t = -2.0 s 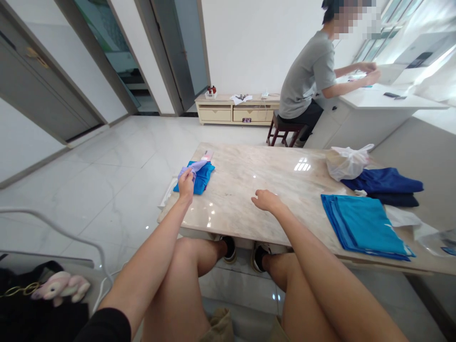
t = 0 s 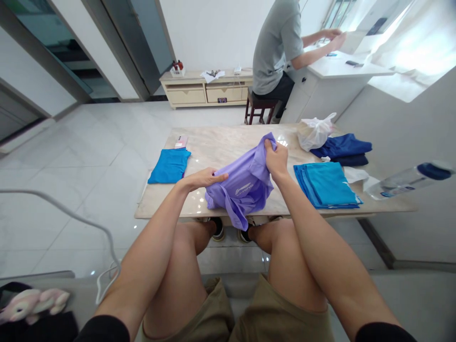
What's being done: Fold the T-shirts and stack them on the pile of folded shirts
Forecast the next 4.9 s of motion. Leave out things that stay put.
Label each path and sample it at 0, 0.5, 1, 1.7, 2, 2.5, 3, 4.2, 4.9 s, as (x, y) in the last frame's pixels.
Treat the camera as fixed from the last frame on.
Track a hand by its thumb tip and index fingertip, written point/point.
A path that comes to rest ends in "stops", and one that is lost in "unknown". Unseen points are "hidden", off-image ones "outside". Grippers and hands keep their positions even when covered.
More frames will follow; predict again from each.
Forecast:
purple T-shirt: (244, 184) (235, 177) (227, 193) (235, 188) (237, 190) (231, 189) (226, 184) (225, 194) (215, 200)
left hand: (233, 181)/(220, 188) (203, 148)/(203, 152) (219, 154)/(219, 158) (209, 164)/(209, 166) (204, 176)/(201, 169) (221, 160)/(222, 161) (196, 151)/(199, 150) (202, 164)/(206, 165) (204, 156)/(200, 167)
right hand: (264, 138)/(266, 151) (312, 139)/(298, 139) (229, 180)/(229, 164) (274, 147)/(272, 149) (278, 144)/(276, 149) (245, 158)/(246, 157) (252, 163)/(253, 163) (257, 161)/(251, 161) (228, 189)/(229, 175)

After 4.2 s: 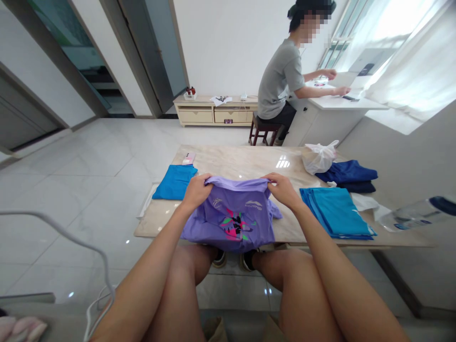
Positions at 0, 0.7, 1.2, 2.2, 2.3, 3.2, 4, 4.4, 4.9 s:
purple T-shirt: (232, 215) (222, 222) (221, 217) (224, 214) (228, 216) (247, 275) (259, 284) (258, 265) (247, 219)
left hand: (211, 183)/(215, 184) (214, 175)/(210, 186) (199, 165)/(197, 180) (203, 170)/(196, 184) (211, 191)/(197, 199) (68, 255)/(101, 224) (114, 295)/(135, 272) (115, 253)/(136, 235) (153, 183)/(155, 187)
right hand: (266, 183)/(259, 183) (235, 209)/(237, 194) (238, 195)/(236, 188) (260, 173)/(257, 180) (270, 170)/(270, 178) (452, 229)/(428, 214) (427, 251)/(400, 234) (421, 249)/(391, 236) (331, 182)/(329, 187)

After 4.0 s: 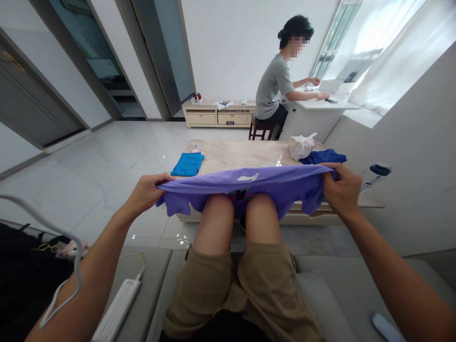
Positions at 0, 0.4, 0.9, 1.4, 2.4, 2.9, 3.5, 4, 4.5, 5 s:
purple T-shirt: (241, 187) (242, 184) (239, 177) (237, 189) (237, 191) (238, 189) (240, 186) (240, 185) (240, 185) (235, 192)
left hand: (170, 188)/(177, 185) (165, 178)/(173, 174) (177, 154)/(177, 159) (220, 182)/(217, 175) (216, 185)/(213, 179) (220, 178)/(217, 172) (223, 169)/(220, 163) (224, 166)/(220, 161) (223, 168)/(219, 162) (215, 182)/(211, 176)
right hand: (320, 166)/(316, 166) (320, 168)/(317, 171) (296, 153)/(298, 159) (254, 180)/(256, 175) (258, 186)/(260, 180) (255, 180)/(259, 174) (255, 171)/(259, 165) (255, 169)/(259, 162) (254, 169)/(258, 164) (256, 181)/(258, 177)

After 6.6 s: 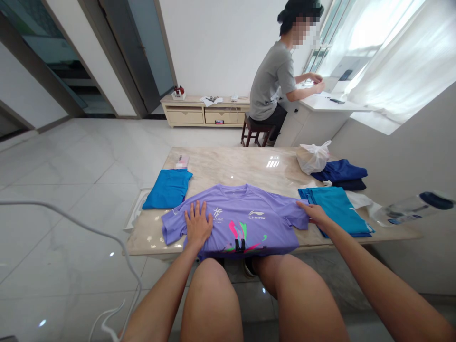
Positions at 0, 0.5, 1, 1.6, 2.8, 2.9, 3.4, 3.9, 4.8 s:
purple T-shirt: (237, 225) (238, 225) (239, 225) (239, 223) (235, 219) (237, 218) (240, 223) (240, 221) (248, 221)
left hand: (209, 214)/(204, 202) (209, 214)/(204, 202) (211, 214)/(205, 202) (211, 217)/(206, 204) (211, 220)/(208, 206) (212, 218)/(209, 205) (185, 222)/(180, 213) (187, 208)/(181, 214) (224, 197)/(218, 193)
right hand: (295, 203)/(298, 207) (303, 206)/(306, 210) (304, 209)/(308, 211) unknown

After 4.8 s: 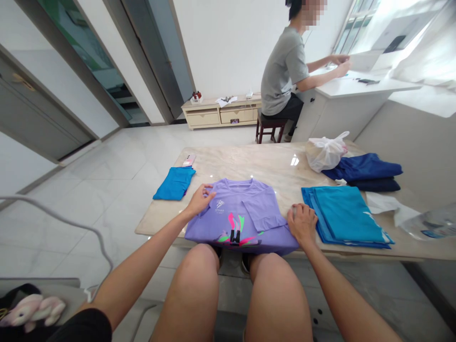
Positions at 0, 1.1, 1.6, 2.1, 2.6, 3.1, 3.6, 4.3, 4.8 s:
purple T-shirt: (238, 217) (241, 217) (239, 218) (238, 214) (236, 188) (237, 212) (236, 217) (240, 198) (237, 198)
left hand: (214, 193)/(211, 188) (212, 188)/(207, 184) (218, 194)/(213, 192) (216, 184)/(212, 183) (210, 148)/(206, 149) (198, 210)/(209, 209) (200, 235)/(206, 223) (219, 193)/(217, 183) (233, 201)/(235, 202)
right hand: (291, 210)/(292, 207) (276, 192)/(278, 190) (266, 195)/(270, 193) (265, 182)/(269, 182) (268, 147)/(269, 147) (279, 217)/(271, 215) (294, 236)/(277, 228) (262, 199)/(266, 187) (276, 189)/(277, 183)

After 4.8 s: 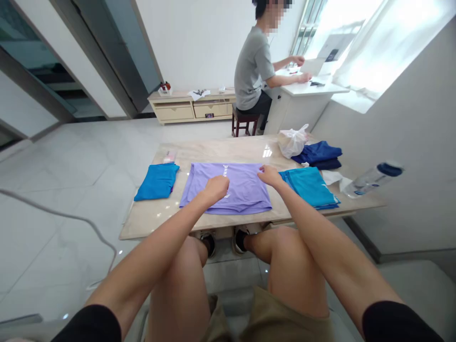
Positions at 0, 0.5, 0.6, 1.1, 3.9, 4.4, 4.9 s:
purple T-shirt: (227, 188) (227, 188) (227, 188) (227, 188) (224, 201) (223, 198) (219, 199)
left hand: (224, 190)/(226, 191) (253, 203)/(254, 204) (262, 202)/(258, 201) (260, 203)/(261, 201) (214, 206)/(215, 204) (208, 203)/(206, 204) (197, 208)/(194, 208)
right hand: (259, 175)/(259, 170) (275, 192)/(272, 190) (275, 192)/(273, 190) (276, 192)/(275, 193) (221, 174)/(224, 173) (212, 167)/(212, 166) (228, 162)/(227, 162)

